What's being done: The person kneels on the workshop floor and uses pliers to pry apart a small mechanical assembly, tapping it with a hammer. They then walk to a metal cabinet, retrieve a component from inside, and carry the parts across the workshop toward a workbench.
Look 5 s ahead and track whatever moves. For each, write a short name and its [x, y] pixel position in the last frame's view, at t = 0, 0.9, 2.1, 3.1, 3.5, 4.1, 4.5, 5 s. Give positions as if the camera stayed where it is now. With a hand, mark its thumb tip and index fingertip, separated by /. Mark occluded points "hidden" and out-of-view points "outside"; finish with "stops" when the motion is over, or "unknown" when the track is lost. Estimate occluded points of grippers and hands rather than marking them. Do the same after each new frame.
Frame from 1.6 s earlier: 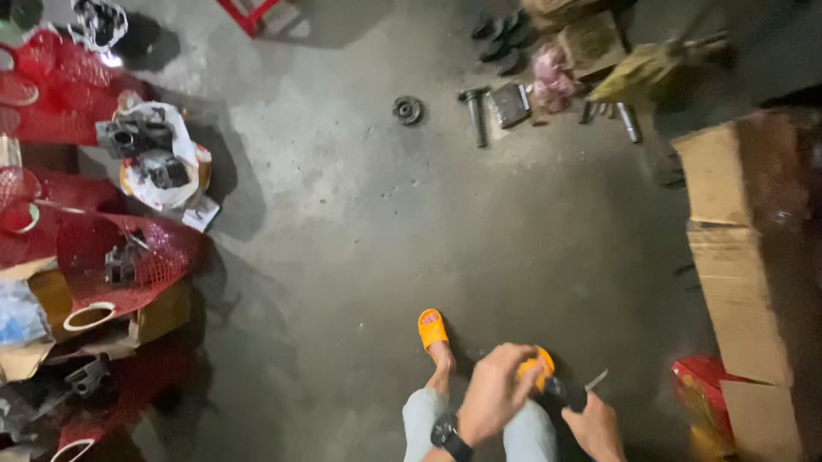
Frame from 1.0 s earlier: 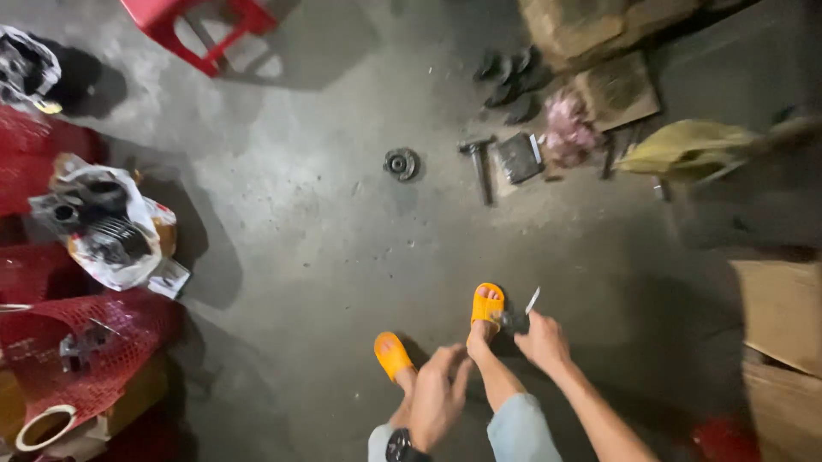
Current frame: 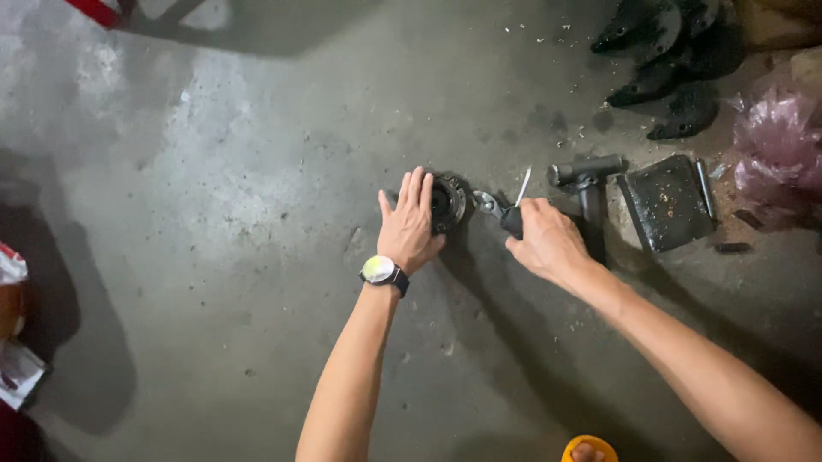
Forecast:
round metal clutch assembly: [444, 203] [387, 340] [357, 345] [397, 334] [410, 334] [410, 338] [402, 334] [400, 342]
black T-handle screwdriver: [518, 208] [461, 309] hidden hidden [535, 302] [535, 303] [537, 302] [491, 293]
left hand: [438, 242]/[425, 175] [440, 330]/[413, 274] [423, 293]/[417, 290] [426, 291]/[428, 282] [429, 288]/[428, 284] [430, 283]/[428, 284] [436, 287]/[429, 277] [450, 331]/[451, 266]
right hand: [508, 242]/[529, 206] [458, 318]/[450, 293] [448, 304]/[440, 295] [478, 286]/[480, 280] [478, 288]/[478, 282] [478, 287]/[475, 281] [480, 290]/[479, 284] [474, 280]/[478, 276]

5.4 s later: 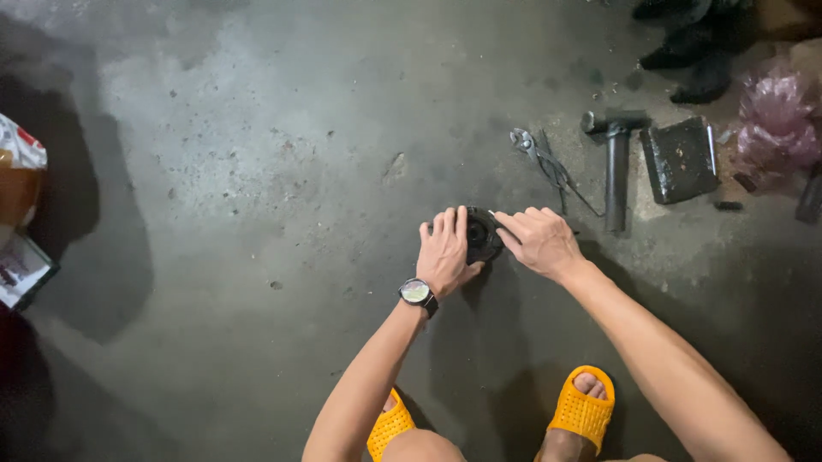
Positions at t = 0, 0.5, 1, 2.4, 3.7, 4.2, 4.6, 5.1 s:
round metal clutch assembly: [478, 235] [479, 238] [479, 243] [472, 231] [477, 238] [494, 229] [465, 220] [472, 231]
metal pliers: [543, 160] [543, 160] [543, 160] [543, 160] [543, 160] [543, 160] [532, 132] [558, 250]
black T-handle screwdriver: [497, 218] [482, 216] hidden [506, 226] [511, 265] [538, 194] [561, 230] [561, 230]
left hand: [479, 268]/[459, 206] [480, 269]/[462, 208] [469, 223]/[464, 212] [490, 255]/[445, 214] [469, 218]/[467, 212] [501, 260]/[471, 198] [450, 261]/[431, 195] [465, 266]/[468, 200]
right hand: [501, 232]/[499, 214] [491, 231]/[484, 215] [502, 231]/[485, 219] [502, 231]/[503, 215] [488, 223]/[485, 229] [519, 200]/[539, 181] [523, 143]/[534, 133] [539, 256]/[532, 263]

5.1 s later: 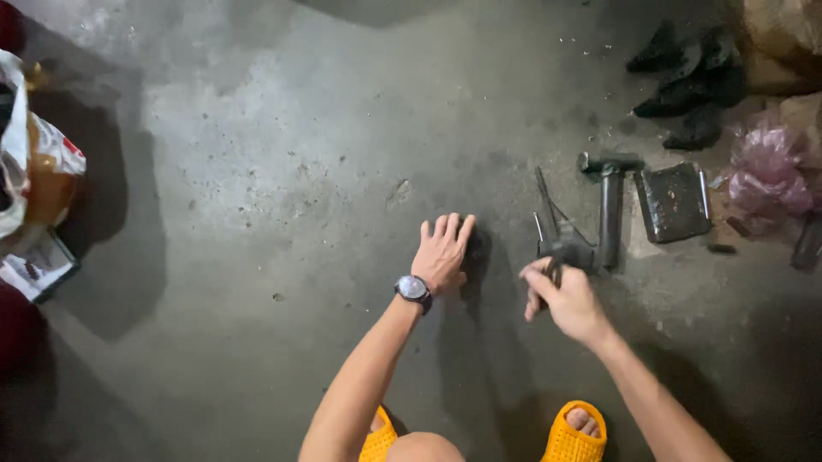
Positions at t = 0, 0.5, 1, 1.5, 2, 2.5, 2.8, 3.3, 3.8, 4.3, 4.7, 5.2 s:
metal pliers: [550, 267] [490, 287] [478, 276] [486, 280] [483, 281] [514, 268] [536, 277] [485, 292] [482, 290] [484, 291] [494, 294] [517, 280]
left hand: [461, 280]/[468, 216] [464, 269]/[445, 219] [463, 271]/[446, 224] [480, 252]/[467, 247] [436, 222]/[428, 223] [476, 277]/[450, 219] [446, 285]/[452, 219] [463, 279]/[452, 225] [475, 260]/[464, 248] [458, 241]/[452, 242] [417, 227]/[408, 205] [454, 262]/[472, 223]
right hand: [531, 273]/[525, 279] [496, 297]/[503, 308] [481, 283]/[488, 287] [482, 289]/[489, 297] [487, 294]/[499, 304] [518, 282]/[515, 288] [527, 280]/[516, 288] [487, 307]/[500, 317] [479, 300]/[486, 301] [482, 305]/[490, 314] [498, 312]/[511, 319] [518, 294]/[512, 295]

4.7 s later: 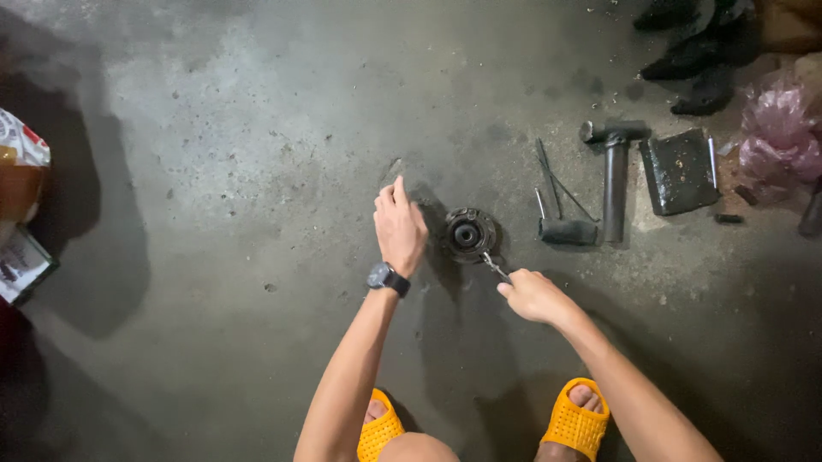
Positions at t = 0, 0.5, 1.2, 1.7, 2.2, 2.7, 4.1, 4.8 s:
round metal clutch assembly: [469, 235] [472, 226] [465, 219] [484, 227] [484, 227] [466, 237] [478, 221] [458, 238]
metal pliers: [497, 268] [519, 254] [509, 263] [597, 199] [582, 190] stops
metal hammer: [615, 171] [615, 171] [615, 171] [615, 171] [645, 147] [495, 244] [528, 210] [536, 209]
left hand: [414, 205]/[404, 183] [454, 238]/[471, 197] [476, 233]/[469, 235] [423, 196]/[415, 199] [465, 244]/[439, 192] [482, 259]/[449, 206] [478, 207]/[463, 209] [406, 194]/[390, 179]
right hand: [501, 286]/[515, 292] [521, 267]/[516, 268] [509, 275]/[519, 283] [572, 212]/[597, 196] [634, 179]/[663, 165] [510, 280]/[508, 249] [533, 237]/[530, 219] [542, 233]/[541, 213]

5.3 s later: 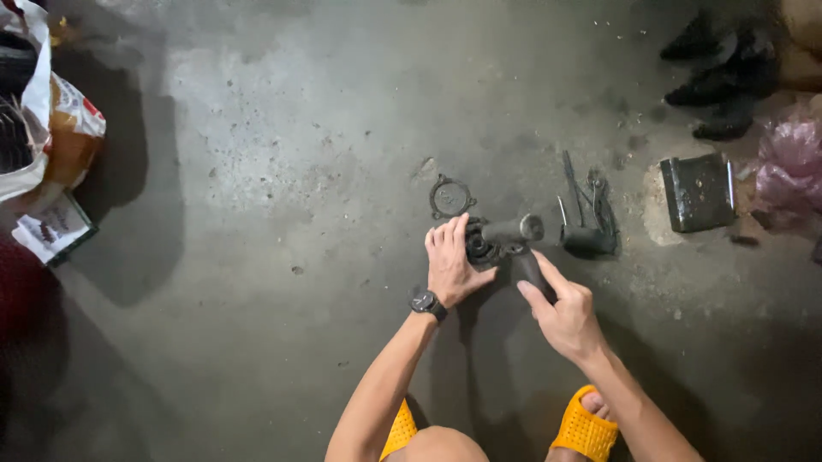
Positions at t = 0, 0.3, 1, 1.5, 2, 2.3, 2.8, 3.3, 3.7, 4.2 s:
round metal clutch assembly: [479, 243] [493, 254] [499, 246] [489, 253] [489, 253] [485, 244] [492, 249] [507, 267] [498, 253] [497, 273]
metal hammer: [523, 250] [506, 252] [565, 224] [563, 230] [566, 232] [542, 243] [523, 253] [536, 252] [548, 251] [535, 258]
dark metal ring plate: hidden hidden hidden [494, 222] [448, 193] stops
left hand: [495, 268]/[464, 212] [509, 272]/[478, 214] [504, 273]/[477, 218] [490, 213]/[486, 210] [482, 239]/[459, 201] [495, 273]/[470, 215] [508, 275]/[479, 217] [515, 266]/[486, 203] [506, 273]/[491, 226] [468, 293]/[496, 245]
right hand: [523, 287]/[529, 254] [514, 282]/[518, 248] [562, 254]/[570, 227] [558, 256]/[565, 237] [558, 255]/[565, 236] [539, 274]/[547, 245] [526, 280]/[536, 247] [534, 282]/[543, 250] [543, 281]/[547, 252] [532, 286]/[537, 256]

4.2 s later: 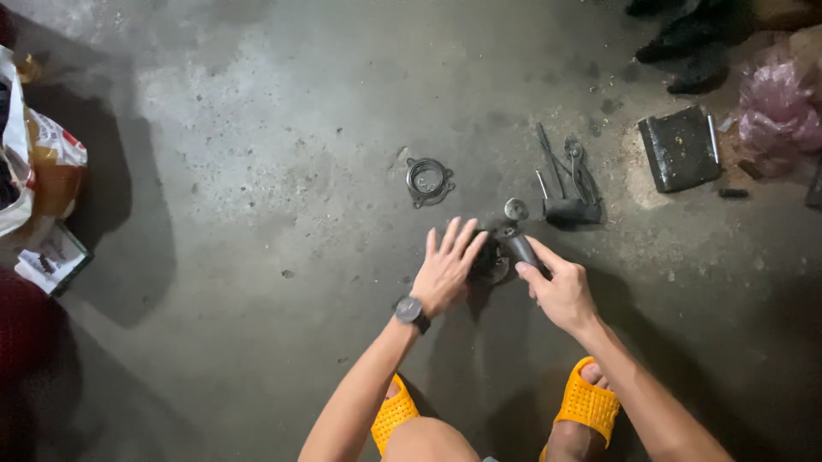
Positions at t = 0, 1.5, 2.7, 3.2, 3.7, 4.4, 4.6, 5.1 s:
round metal clutch assembly: [487, 259] [487, 234] [484, 280] [484, 280] [491, 276] [486, 267] [493, 266] [505, 246]
metal hammer: [518, 240] [626, 257] [686, 309] stops
curved black clutch shoe: hidden hidden [497, 282] [512, 272] [514, 329] stops
curved black clutch shoe: hidden hidden hidden hidden [530, 255] [547, 230] stops
curved black clutch shoe: hidden hidden hidden hidden hidden [478, 297] [476, 287] [445, 269]
left hand: [461, 283]/[481, 231] [472, 251]/[449, 213] [469, 312]/[468, 293] [477, 316]/[480, 302] [480, 295]/[474, 285] [472, 292]/[474, 278] [467, 288]/[470, 276] [446, 274]/[449, 255]
right hand: [520, 268]/[523, 236] [618, 289]/[641, 263] [492, 313]/[502, 291] [513, 298]/[509, 284] [520, 273]/[522, 267] [498, 294]/[493, 286] [510, 290]/[501, 288] [612, 274]/[610, 270]

